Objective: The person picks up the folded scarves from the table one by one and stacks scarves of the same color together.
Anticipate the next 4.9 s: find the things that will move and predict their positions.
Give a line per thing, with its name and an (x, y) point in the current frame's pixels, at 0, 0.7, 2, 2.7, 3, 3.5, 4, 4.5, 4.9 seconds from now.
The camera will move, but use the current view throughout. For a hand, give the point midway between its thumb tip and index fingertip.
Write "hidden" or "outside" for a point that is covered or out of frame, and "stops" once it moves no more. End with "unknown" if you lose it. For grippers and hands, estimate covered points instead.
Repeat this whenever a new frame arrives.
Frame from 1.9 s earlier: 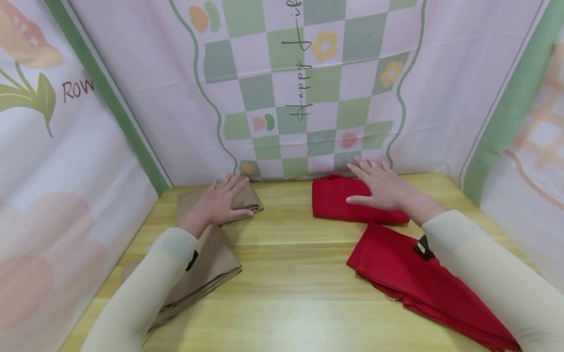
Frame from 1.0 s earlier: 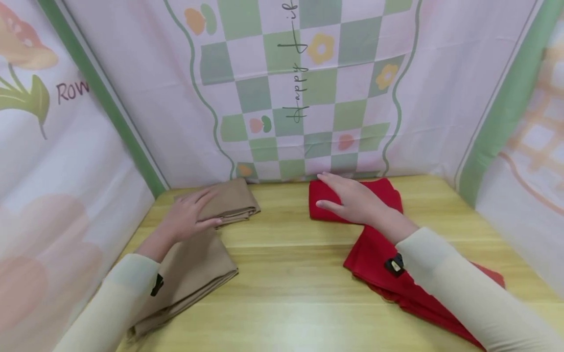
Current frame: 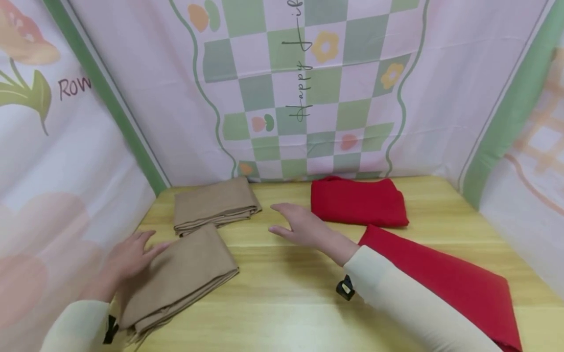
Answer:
left hand: (172, 236) (159, 256) (149, 266) (148, 268) (150, 270) (153, 267) (153, 262) (153, 255) (158, 250)
right hand: (282, 218) (250, 234) (235, 255) (233, 256) (234, 257) (235, 256) (236, 256) (232, 256) (233, 251)

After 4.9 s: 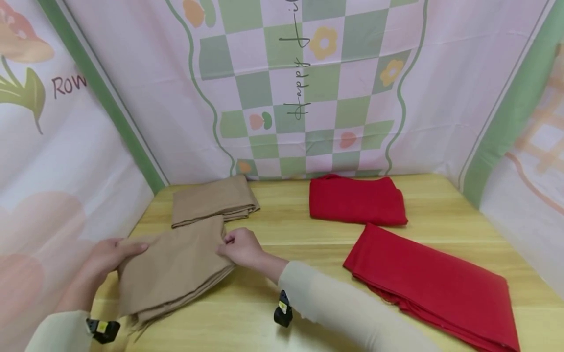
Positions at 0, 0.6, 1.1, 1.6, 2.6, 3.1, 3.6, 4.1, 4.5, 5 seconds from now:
folded tan scarf: (175, 267) (184, 259) (194, 254) (206, 250) (222, 252) (229, 252) (232, 254) (234, 257) stops
left hand: (155, 250) (163, 241) (174, 237) (187, 232) (205, 225) (210, 227) (215, 228) (218, 226) (218, 234) (221, 236)
right hand: (230, 251) (239, 245) (248, 245) (259, 243) (276, 250) (281, 253) (283, 257) (285, 260) (286, 262) (289, 264)

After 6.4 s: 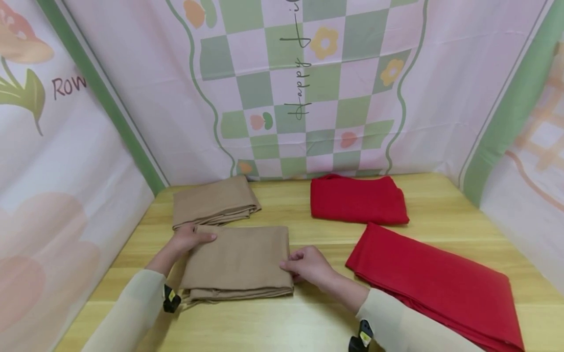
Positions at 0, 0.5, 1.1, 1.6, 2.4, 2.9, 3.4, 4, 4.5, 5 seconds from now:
left hand: (224, 237) (214, 234) (215, 231) (202, 221) (194, 207) (188, 210) (186, 215) (196, 219) stops
right hand: (293, 266) (296, 260) (299, 244) (293, 226) (273, 203) (268, 200) (268, 199) (264, 204) (259, 205) (258, 205)

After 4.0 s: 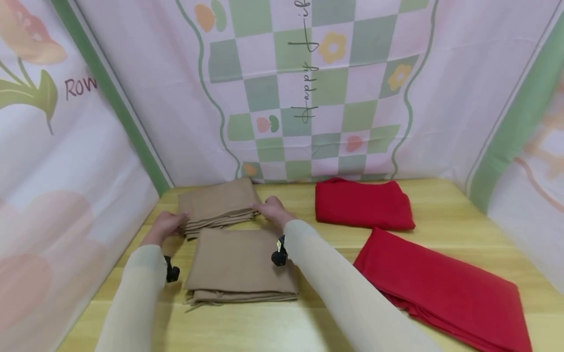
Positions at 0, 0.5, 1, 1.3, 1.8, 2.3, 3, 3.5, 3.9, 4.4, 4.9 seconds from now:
left hand: (200, 220) (198, 218) (201, 219) (202, 218) (201, 217) (202, 217) (203, 218) (203, 214) (204, 214) (202, 210) (196, 203)
right hand: (269, 206) (263, 207) (263, 207) (265, 208) (267, 209) (270, 218) (266, 209) (263, 208) (265, 211) (263, 206) (262, 199)

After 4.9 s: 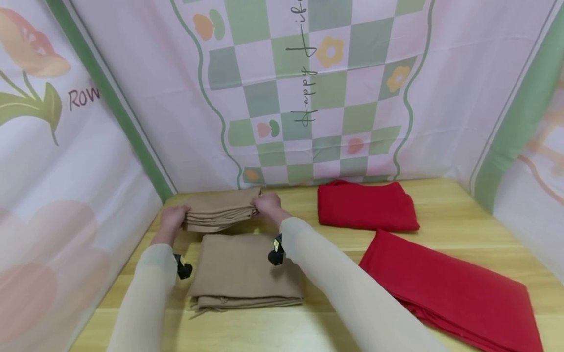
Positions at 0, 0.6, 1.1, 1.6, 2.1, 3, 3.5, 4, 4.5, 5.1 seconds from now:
folded tan scarf: (220, 209) (219, 207) (219, 209) (223, 210) (229, 213) (235, 221) (237, 230) (239, 237) (243, 245) (244, 251)
left hand: (198, 208) (200, 204) (200, 205) (201, 207) (205, 208) (209, 214) (210, 222) (212, 230) (215, 238) (216, 243)
right hand: (264, 204) (265, 197) (266, 200) (271, 201) (275, 203) (289, 219) (296, 231) (298, 240) (301, 250) (302, 260)

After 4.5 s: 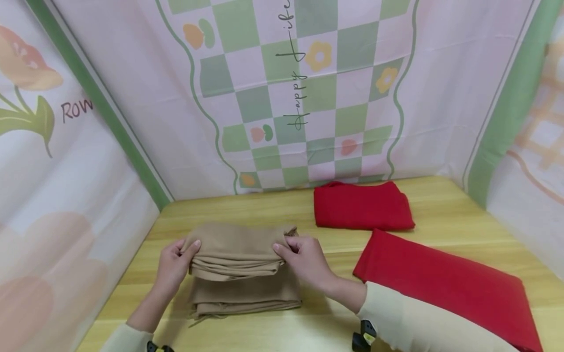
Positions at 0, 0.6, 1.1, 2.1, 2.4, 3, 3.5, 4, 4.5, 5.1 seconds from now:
folded tan scarf: (239, 249) (241, 255) (242, 262) (244, 268) stops
left hand: (212, 244) (213, 249) (213, 257) (212, 264) (212, 263) (211, 259) (209, 248) (222, 234) (258, 226) (306, 224)
right hand: (296, 252) (298, 262) (297, 270) (295, 285) (296, 288) (296, 288) (304, 278) (318, 263) (344, 246) (389, 236)

